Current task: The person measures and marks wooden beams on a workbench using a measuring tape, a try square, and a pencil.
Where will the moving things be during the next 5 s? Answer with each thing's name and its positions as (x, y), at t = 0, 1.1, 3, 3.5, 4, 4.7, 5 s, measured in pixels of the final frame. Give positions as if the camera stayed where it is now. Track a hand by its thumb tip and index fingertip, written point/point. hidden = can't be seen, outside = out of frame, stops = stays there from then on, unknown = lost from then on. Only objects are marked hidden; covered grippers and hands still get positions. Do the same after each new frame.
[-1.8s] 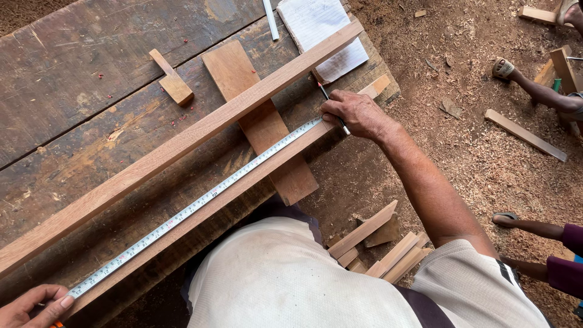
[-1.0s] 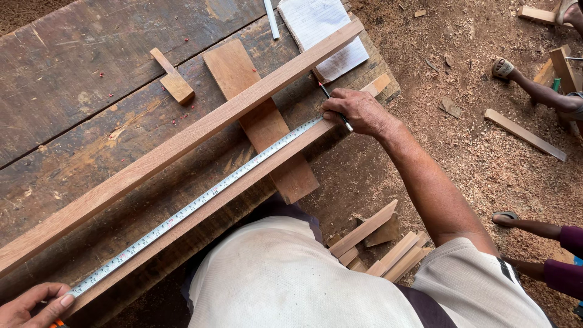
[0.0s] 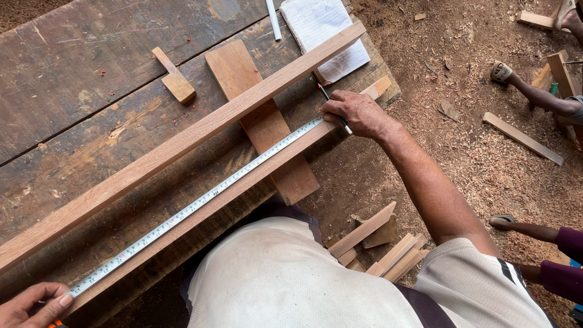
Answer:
orange tape measure: (55, 323) outside (217, 207) (224, 207) outside outside outside
black pencil: (334, 108) hidden (351, 112) (343, 115) (375, 99) (234, 159) (139, 247)
left hand: (69, 294)/(67, 291) outside unknown
right hand: (325, 117)/(327, 113) (323, 100)/(321, 95) (344, 121)/(343, 119) (340, 122)/(335, 119) (362, 104)/(357, 96) (218, 162)/(214, 160) (128, 247)/(121, 243)

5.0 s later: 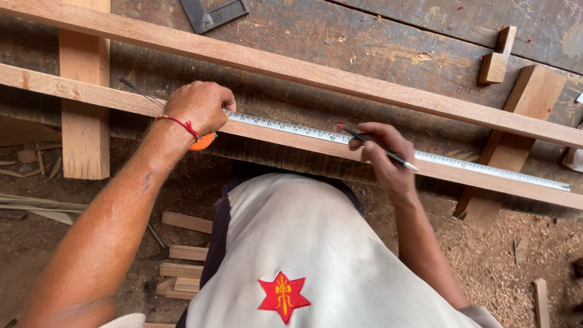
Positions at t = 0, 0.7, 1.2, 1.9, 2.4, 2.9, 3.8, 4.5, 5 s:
orange tape measure: (202, 141) (207, 140) (208, 141) (210, 142) (206, 137) (158, 123) (168, 128) (166, 122) (169, 122)
black pencil: (378, 149) (360, 150) (360, 149) (361, 148) (377, 142) (413, 147) (381, 148) (367, 143) (369, 142)
left hand: (219, 112)/(231, 110) (226, 111)/(233, 111) (225, 112)/(234, 112) (229, 113)/(235, 113) (225, 111)/(233, 109) (202, 106)/(202, 100) (216, 110)/(198, 115) (212, 109)/(193, 113) (215, 108)/(194, 113)
right hand: (372, 142)/(364, 133) (332, 138)/(332, 136) (333, 136)/(332, 137) (334, 136)/(334, 137) (349, 130)/(345, 129) (388, 137)/(389, 131) (363, 136)/(366, 129) (365, 134)/(365, 125) (369, 133)/(368, 121)

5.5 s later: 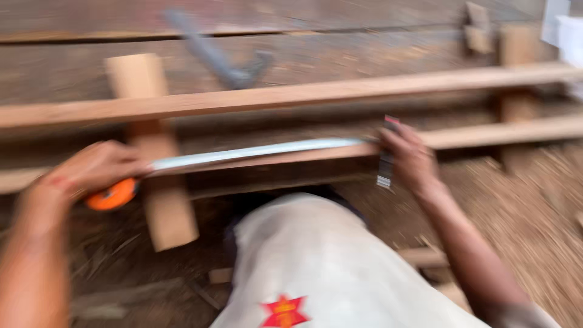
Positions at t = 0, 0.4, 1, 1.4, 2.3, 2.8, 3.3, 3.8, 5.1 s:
orange tape measure: (112, 193) (50, 184) (80, 181) (88, 179) (101, 177) (106, 177) (105, 177) (104, 179) (51, 208)
black pencil: (386, 155) (451, 156) (449, 146) (451, 149) (460, 150) (466, 150) (466, 154) (463, 157) (374, 157)
left hand: (154, 166)/(140, 176) (83, 164)/(71, 159) (80, 155)/(86, 152) (79, 154)/(85, 153) (83, 154)/(90, 153) (89, 155)/(96, 153) stops
right hand: (397, 142)/(387, 134) (429, 141)/(430, 137) (428, 130)/(434, 133) (428, 134)/(436, 132) (435, 135)/(443, 131) (439, 139)/(443, 127) (440, 144)/(446, 133) (439, 149)/(444, 138) (366, 146)/(367, 143)

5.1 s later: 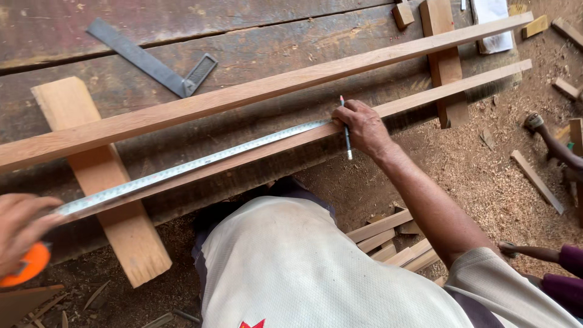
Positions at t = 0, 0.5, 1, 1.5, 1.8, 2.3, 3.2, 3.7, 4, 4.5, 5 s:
orange tape measure: (25, 264) (216, 177) (260, 163) (262, 161) (277, 155) (285, 155) (280, 145) (250, 146) (250, 152) (276, 119) (279, 116)
black pencil: (346, 128) (335, 127) (334, 125) (332, 126) (331, 127) (330, 127) (393, 100) (383, 105) (371, 106) (366, 108) (353, 110)
right hand: (336, 119)/(336, 116) (330, 120)/(328, 113) (330, 118)/(330, 114) (332, 118)/(329, 113) (330, 120)/(328, 113) (328, 121)/(328, 114) (380, 99)/(375, 90) (363, 102)/(362, 100) (355, 103)/(355, 100) (350, 104)/(350, 101) (338, 107)/(339, 103)

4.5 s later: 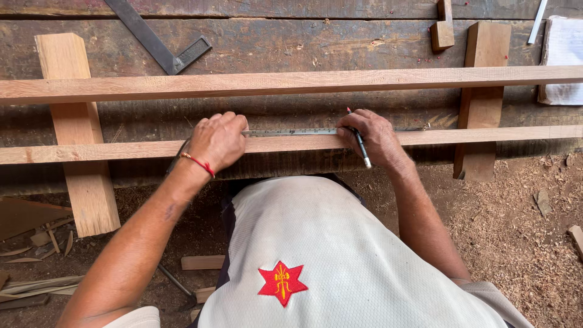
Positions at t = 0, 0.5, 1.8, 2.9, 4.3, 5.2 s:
orange tape measure: (255, 133) (255, 132) (240, 164) (209, 168) (212, 167) (219, 167)
black pencil: (358, 138) (341, 139) (342, 140) (347, 138) (342, 137) (341, 136)
left hand: (236, 136)/(241, 132) (240, 137)/(242, 123) (253, 137)/(247, 131) (239, 140)/(233, 138) stops
right hand: (339, 131)/(342, 127) (324, 132)/(328, 128) (323, 133)/(326, 128) (326, 132)/(328, 126) (321, 132)/(323, 125) (321, 132)/(324, 124)

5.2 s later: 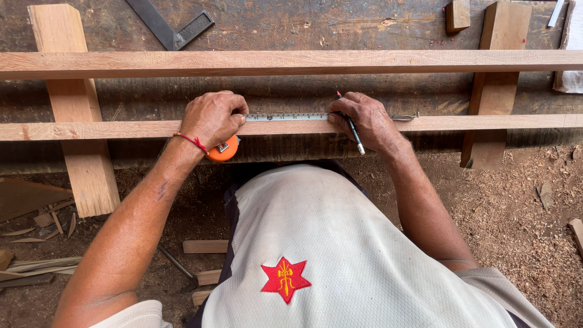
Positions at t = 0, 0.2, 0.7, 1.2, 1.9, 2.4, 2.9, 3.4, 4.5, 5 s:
black pencil: (351, 123) (351, 123) (353, 124) (386, 125) (372, 129) (372, 130) (372, 131) (371, 131) (377, 125) (369, 122)
right hand: (330, 118)/(333, 110) (330, 117)/(333, 110) (331, 118)/(333, 109) (354, 109)/(340, 106) (341, 124)/(341, 123) (339, 124)/(341, 124) (340, 125)/(340, 124) (340, 125)/(340, 124) (342, 124)/(341, 122) (337, 121)/(338, 117)

